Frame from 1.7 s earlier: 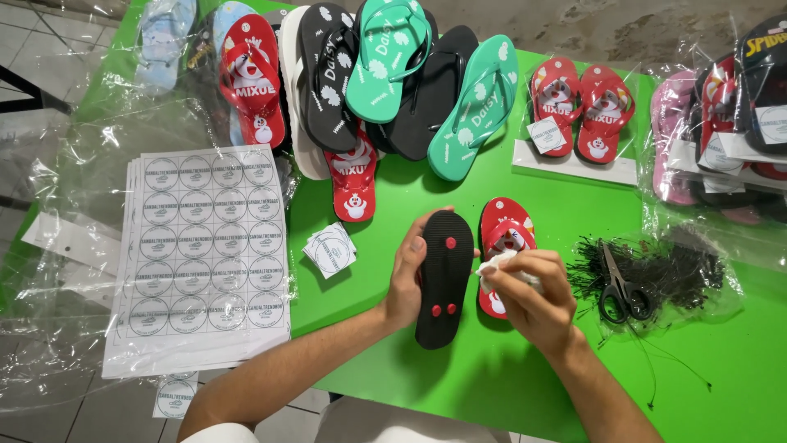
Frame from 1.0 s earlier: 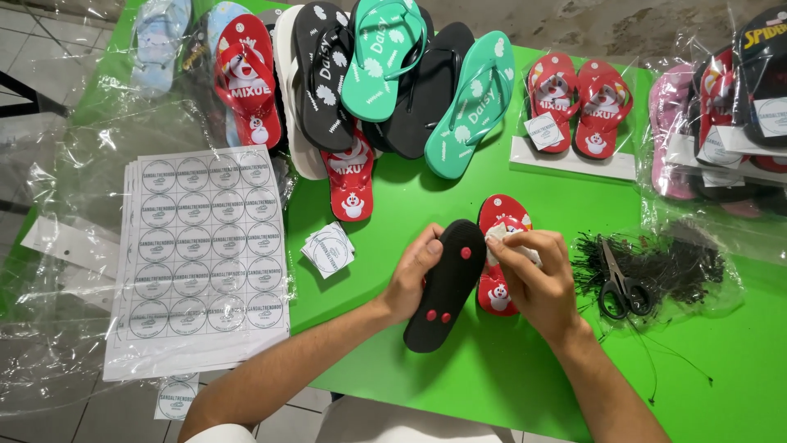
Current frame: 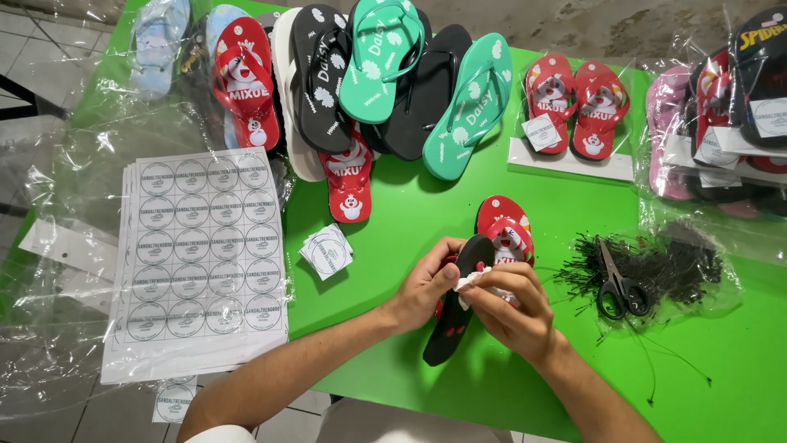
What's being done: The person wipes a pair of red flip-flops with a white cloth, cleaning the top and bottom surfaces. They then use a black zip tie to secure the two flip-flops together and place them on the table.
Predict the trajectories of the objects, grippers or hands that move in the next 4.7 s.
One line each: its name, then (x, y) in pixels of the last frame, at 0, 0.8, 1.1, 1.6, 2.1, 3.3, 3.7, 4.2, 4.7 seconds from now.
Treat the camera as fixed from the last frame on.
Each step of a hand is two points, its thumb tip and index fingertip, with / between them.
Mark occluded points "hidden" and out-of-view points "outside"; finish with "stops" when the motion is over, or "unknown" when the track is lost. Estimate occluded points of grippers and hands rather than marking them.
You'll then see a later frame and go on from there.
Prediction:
red flip-flop with black sole: (456, 302) (432, 273) (439, 280) (433, 271) (421, 261) (437, 250) (418, 255) stops
red flip-flop with black sole: (504, 249) (504, 249) (504, 249) (504, 249) (504, 249) (504, 257) (502, 263) (498, 257) (488, 258)
crumpled white cloth: (475, 282) (488, 254) (450, 292) (435, 314) (455, 296) (519, 226) (535, 233) (544, 237) (549, 245)
left hand: (457, 263)/(475, 258) (405, 222)/(439, 226) (423, 234)/(448, 240) (408, 223)/(432, 224) (388, 215)/(420, 212) (450, 259)/(452, 225) (503, 317)/(495, 243) (487, 320)/(491, 250) (488, 322)/(467, 235)
right hand: (469, 289)/(462, 291) (484, 258)/(471, 256) (449, 298)/(438, 299) (437, 324)/(426, 318) (455, 307)/(444, 305) (521, 232)/(518, 220) (536, 232)/(521, 218) (553, 234)/(542, 224) (559, 242)/(549, 227)

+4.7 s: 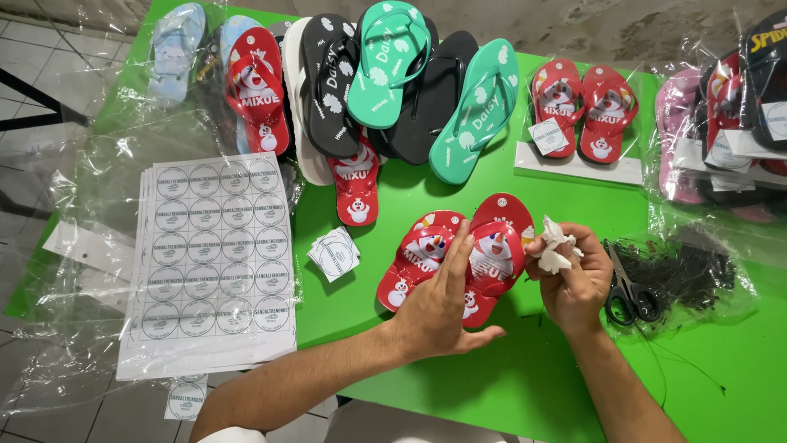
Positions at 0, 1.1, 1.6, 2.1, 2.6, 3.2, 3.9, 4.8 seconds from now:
red flip-flop with black sole: (493, 260) (501, 266) (503, 274) (495, 272) (481, 252) (485, 256) (483, 246) (491, 272)
crumpled white cloth: (556, 247) (518, 283) (530, 270) (497, 251) (492, 282) (489, 287) (498, 282) (525, 261)
left hand: (493, 325)/(472, 237) (460, 273)/(487, 244) (466, 285)/(510, 270) (444, 262)/(494, 284) (419, 245)/(476, 259) (426, 250)/(482, 253) (438, 252)/(474, 281) (449, 276)/(483, 313)
right hand: (566, 244)/(556, 230) (502, 285)/(516, 289) (524, 268)/(533, 247) (506, 290)/(495, 256) (518, 288)/(487, 294) (513, 296)/(482, 299) (509, 291)/(491, 296) (530, 267)/(518, 270)

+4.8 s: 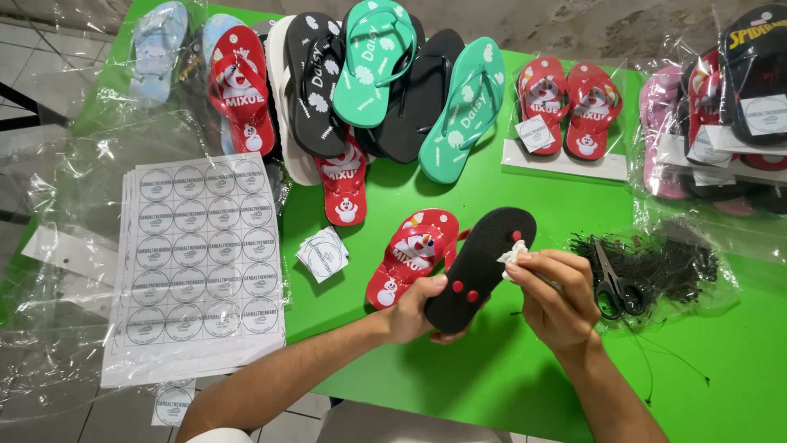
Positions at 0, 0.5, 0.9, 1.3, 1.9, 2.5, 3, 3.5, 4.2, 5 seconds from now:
red flip-flop with black sole: (480, 271) (457, 250) (485, 291) (468, 260) (469, 258) (481, 268) (490, 273) (487, 275) (479, 274) (477, 270)
crumpled white cloth: (513, 258) (496, 263) (511, 255) (539, 250) (539, 253) (510, 264) (553, 240) (539, 251) (498, 274) (488, 274)
left hand: (438, 276)/(472, 312) (411, 261)/(460, 273) (454, 305)/(474, 323) (421, 266)/(459, 287) (428, 278)/(462, 296) (464, 307)/(495, 279) (467, 325)/(497, 260) (465, 325)/(498, 263) (458, 279)/(499, 244) (456, 274)/(482, 245)
right hand: (518, 264)/(505, 268) (520, 277)/(488, 283) (515, 261)/(510, 270) (553, 256)/(541, 270) (543, 254)/(550, 265) (499, 274)/(490, 279) (553, 243)/(556, 222) (541, 251)/(532, 242) (495, 281)/(485, 280) (486, 284)/(484, 277)

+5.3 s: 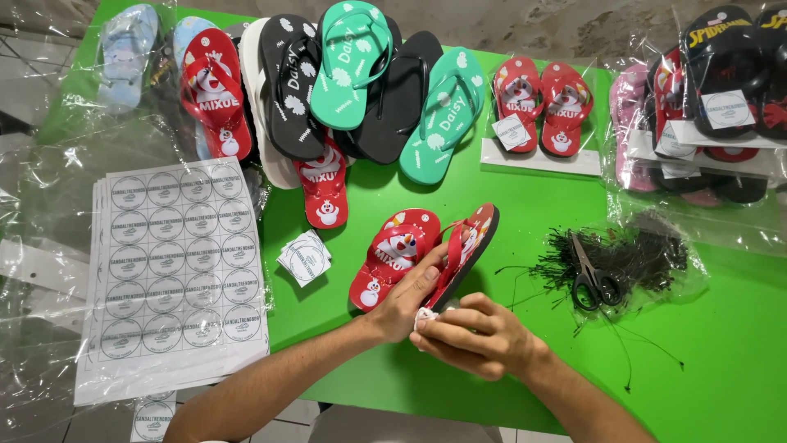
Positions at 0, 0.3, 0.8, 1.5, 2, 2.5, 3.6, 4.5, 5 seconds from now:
red flip-flop with black sole: (460, 258) (460, 251) (465, 265) (480, 265) (473, 247) (469, 241) (464, 234) (470, 261) (468, 257)
crumpled white cloth: (427, 320) (429, 315) (516, 236) (564, 239) (469, 252) (448, 267) (439, 290) (504, 235) (518, 224)
left hand: (434, 268)/(457, 243) (436, 269)/(452, 239) (451, 284)/(462, 238) (459, 287)/(468, 256) (444, 270)/(466, 236) (415, 260)/(454, 226) (418, 259)/(435, 226) (433, 264)/(457, 245) (426, 263)/(450, 244)
right hand: (421, 337)/(416, 337) (429, 328)/(421, 328) (528, 238)/(512, 233) (573, 230)/(579, 222) (475, 259)/(463, 256) (460, 278)/(450, 274) (463, 293)/(441, 304) (520, 234)/(509, 235) (529, 220)/(518, 218)

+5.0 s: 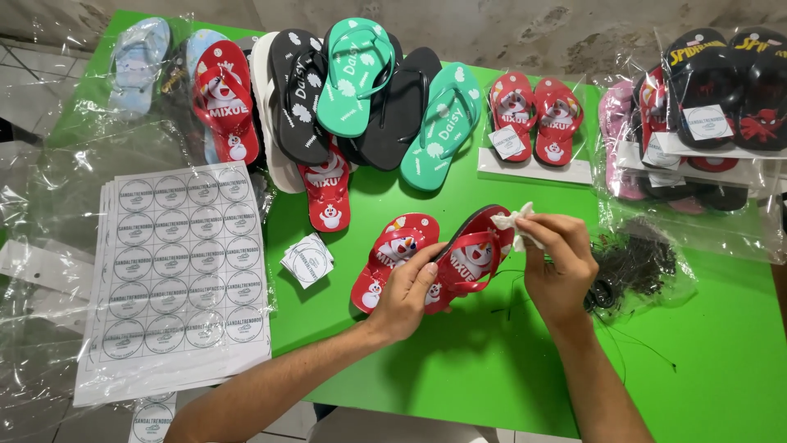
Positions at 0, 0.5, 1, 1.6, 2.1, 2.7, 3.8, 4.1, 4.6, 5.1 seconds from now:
red flip-flop with black sole: (467, 258) (459, 255) (454, 241) (455, 240) (462, 250) (455, 263) (456, 288) stops
crumpled white cloth: (515, 224) (501, 229) (509, 237) (432, 284) (580, 273) (694, 309) stops
thin black zip tie: (504, 309) (504, 309) (504, 309) (504, 309) (504, 309) (504, 309) (505, 310) (509, 303) (477, 304) (468, 301)
left hand: (427, 264)/(450, 246) (425, 262)/(446, 240) (422, 257)/(438, 231) (413, 263)/(430, 233) (445, 281)/(451, 236) (452, 297)/(465, 275) (443, 333)/(449, 297) (465, 301)/(463, 294) stops
right hand: (525, 222)/(515, 220) (506, 235)/(494, 230) (521, 236)/(511, 232) (449, 290)/(428, 295) (593, 291)/(585, 273) (680, 318)/(691, 299) (503, 314)/(506, 308) (507, 302)/(509, 305) (484, 310)/(485, 303) (470, 313)/(471, 305)

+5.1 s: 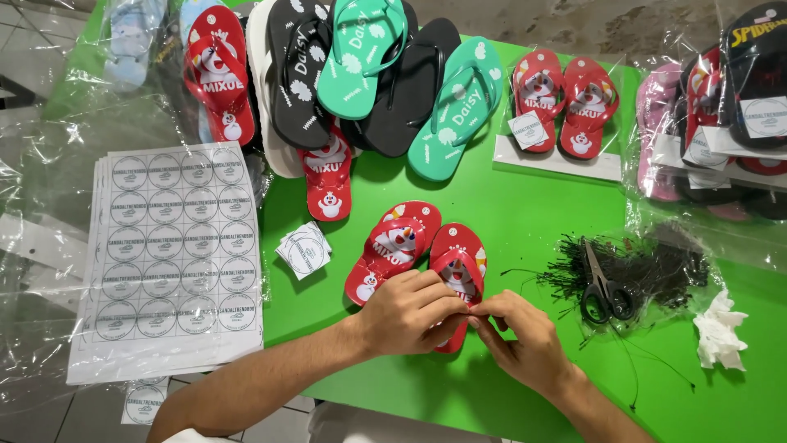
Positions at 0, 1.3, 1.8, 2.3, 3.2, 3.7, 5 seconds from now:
red flip-flop with black sole: (392, 249) (392, 249) (392, 249) (402, 250) (426, 287) (427, 287) (434, 290)
red flip-flop with black sole: (454, 283) (454, 283) (454, 283) (455, 282) (482, 287) (482, 286) (483, 298)
thin black zip tie: (469, 314) (465, 310) (486, 304) (462, 288) (464, 281) (455, 284) (456, 290)
left hand: (465, 311)/(463, 305) (426, 301)/(425, 309) (478, 414)/(463, 383) (398, 243)/(406, 222) (421, 275)/(432, 248) (432, 279)/(434, 246) (448, 280)/(439, 283)
right hand: (471, 321)/(473, 313) (484, 319)/(483, 311) (495, 313)/(496, 308) (469, 320)/(472, 307) (481, 311)/(478, 304) (477, 302)/(476, 296) (477, 291)/(472, 292)

